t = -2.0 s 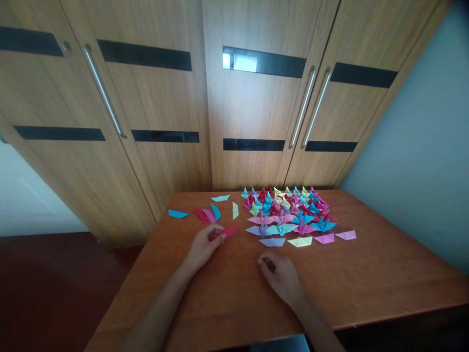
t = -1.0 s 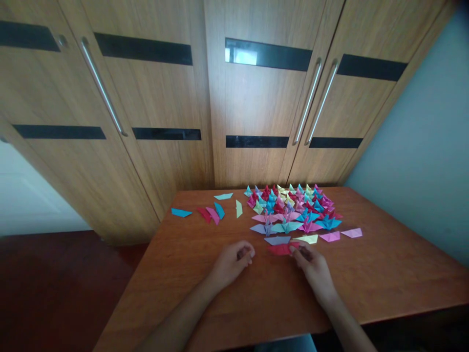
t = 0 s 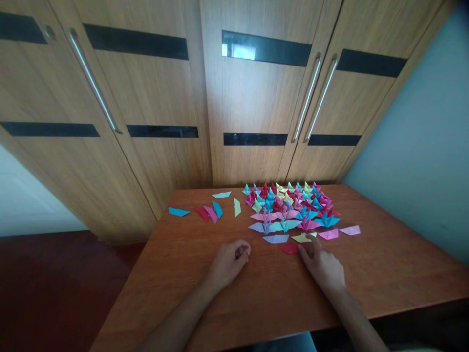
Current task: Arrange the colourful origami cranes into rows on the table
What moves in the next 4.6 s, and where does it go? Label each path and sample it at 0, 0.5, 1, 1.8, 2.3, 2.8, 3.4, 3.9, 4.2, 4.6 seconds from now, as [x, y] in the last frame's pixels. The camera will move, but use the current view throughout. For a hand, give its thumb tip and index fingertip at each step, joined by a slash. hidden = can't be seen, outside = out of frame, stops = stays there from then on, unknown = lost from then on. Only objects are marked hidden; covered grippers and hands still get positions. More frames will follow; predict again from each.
red origami boat: [202, 212] [202, 212] [204, 215] [206, 233] [211, 236] [214, 238] [277, 252] [315, 245] [324, 251] [321, 246]
left hand: [248, 251]/[252, 254] [247, 249]/[251, 252] [205, 219]/[207, 214] [199, 238]/[205, 233] [201, 244]/[205, 240] [205, 241]/[210, 237] [267, 255]/[266, 258] [258, 250]/[255, 256] [259, 253]/[257, 259] [259, 254]/[257, 260]
right hand: [303, 247]/[307, 238] [296, 248]/[297, 239] [262, 266]/[255, 258] [263, 265]/[255, 260] [264, 266]/[256, 265] [265, 265]/[256, 265] [272, 252]/[273, 261] [320, 241]/[319, 251] [329, 247]/[335, 252] [325, 245]/[332, 249]

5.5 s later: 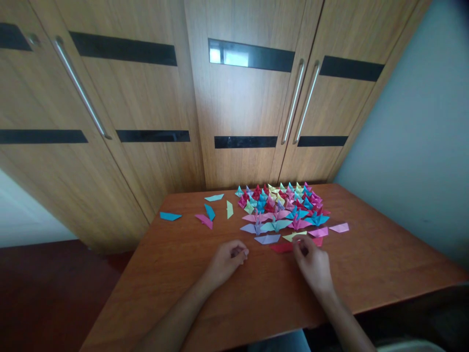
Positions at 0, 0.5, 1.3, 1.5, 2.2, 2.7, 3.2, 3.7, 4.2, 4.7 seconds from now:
magenta origami boat: [204, 221] [204, 221] [204, 236] [202, 237] [258, 254] [329, 235] [334, 240] stops
left hand: [247, 251]/[247, 257] [191, 227]/[203, 216] [200, 241]/[203, 236] [196, 243]/[203, 238] [252, 260]/[252, 264] [249, 260]/[250, 265] [249, 262]/[251, 268] [249, 262]/[251, 268] [231, 245]/[233, 248] [174, 223]/[170, 214]
right hand: [295, 243]/[294, 241] [255, 264]/[250, 267] [255, 265]/[250, 269] [255, 265]/[250, 269] [262, 250]/[263, 260] [338, 237]/[337, 243] [340, 240]/[347, 245] [341, 234]/[348, 242] [274, 243]/[276, 253] [246, 267]/[251, 278]

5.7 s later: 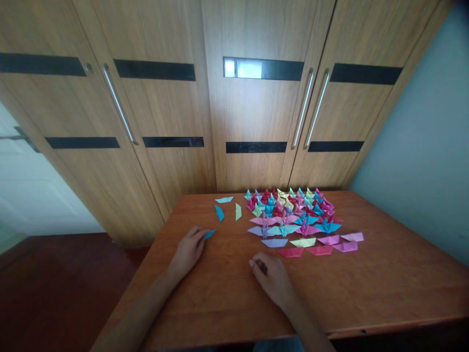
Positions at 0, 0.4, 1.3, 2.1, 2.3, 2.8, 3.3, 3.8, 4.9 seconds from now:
blue origami boat: [208, 235] [262, 258] [284, 261] stops
blue origami boat: [220, 213] [220, 213] [220, 213] [220, 213] [220, 213] [219, 210] [222, 209] [226, 229] [289, 253]
left hand: [207, 238]/[214, 233] [261, 260]/[268, 252] [298, 308]/[297, 282] [295, 307]/[295, 282] [271, 278]/[277, 260] [222, 212]/[217, 210] [224, 213]/[220, 210] [227, 232]/[229, 224] [245, 258]/[247, 257]
right hand: [254, 262]/[255, 270] [273, 255]/[270, 251] [299, 262]/[296, 262] [302, 260]/[297, 258] [294, 260]/[288, 258] [248, 274]/[241, 278] [250, 273]/[243, 277] [250, 274]/[244, 279] [299, 251]/[299, 261]

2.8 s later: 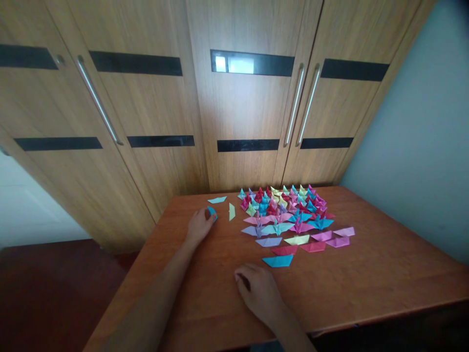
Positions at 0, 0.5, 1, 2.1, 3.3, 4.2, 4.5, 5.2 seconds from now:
blue origami boat: [212, 211] [215, 211] [219, 231] [283, 254] [308, 259] stops
left hand: [214, 214]/[209, 211] [216, 214]/[213, 211] [220, 234]/[222, 226] [238, 261]/[240, 259] [238, 266]/[245, 265] [229, 253]/[235, 252] [213, 230]/[216, 223] [217, 205]/[214, 198]
right hand: [242, 277]/[235, 281] [244, 276]/[237, 280] [244, 277]/[238, 282] [293, 251]/[293, 261] [316, 258]/[320, 266] [242, 256]/[243, 263] [223, 259]/[224, 264] [224, 253]/[225, 259]

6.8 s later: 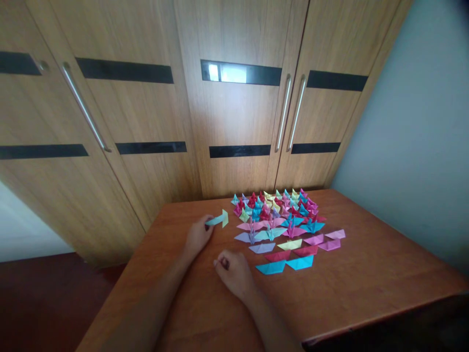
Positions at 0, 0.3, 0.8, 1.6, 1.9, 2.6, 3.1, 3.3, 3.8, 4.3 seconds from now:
pale blue origami boat: [215, 220] [215, 237] [233, 245] [337, 264] [332, 262] [325, 258] stops
left hand: [211, 225]/[213, 219] [210, 241]/[211, 237] [226, 251]/[226, 254] [225, 249]/[228, 256] [224, 249]/[228, 256] [225, 249]/[228, 254] [223, 246]/[226, 252] [218, 243]/[222, 244] [219, 227]/[219, 224] [228, 218]/[225, 218]
right hand: [219, 261]/[219, 268] [223, 254]/[223, 261] [234, 246]/[236, 257] [340, 261]/[348, 268] [336, 258]/[343, 258] [330, 254]/[335, 255] [276, 240]/[274, 238] [231, 252]/[227, 253] [222, 260]/[217, 259] [223, 260]/[217, 257]

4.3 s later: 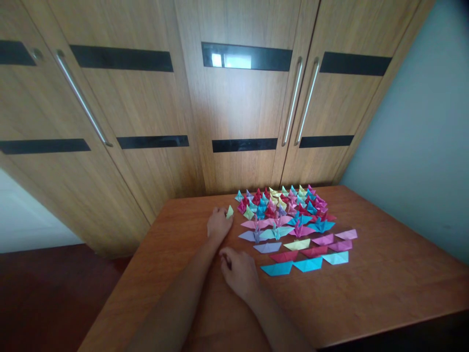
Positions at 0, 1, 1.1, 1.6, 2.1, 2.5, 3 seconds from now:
pale green origami boat: [229, 212] [219, 236] [223, 238] [229, 244] [243, 256] [298, 255] [370, 260]
left hand: [232, 215]/[228, 215] [223, 239]/[223, 242] [225, 241]/[226, 244] [231, 247]/[230, 256] [241, 259]/[242, 266] [250, 269]/[252, 272] [236, 257]/[239, 262]
right hand: [226, 259]/[220, 256] [232, 245]/[231, 248] [232, 244]/[233, 243] [236, 242]/[238, 253] [250, 250]/[250, 263] [309, 253]/[309, 261] [375, 254]/[388, 268]

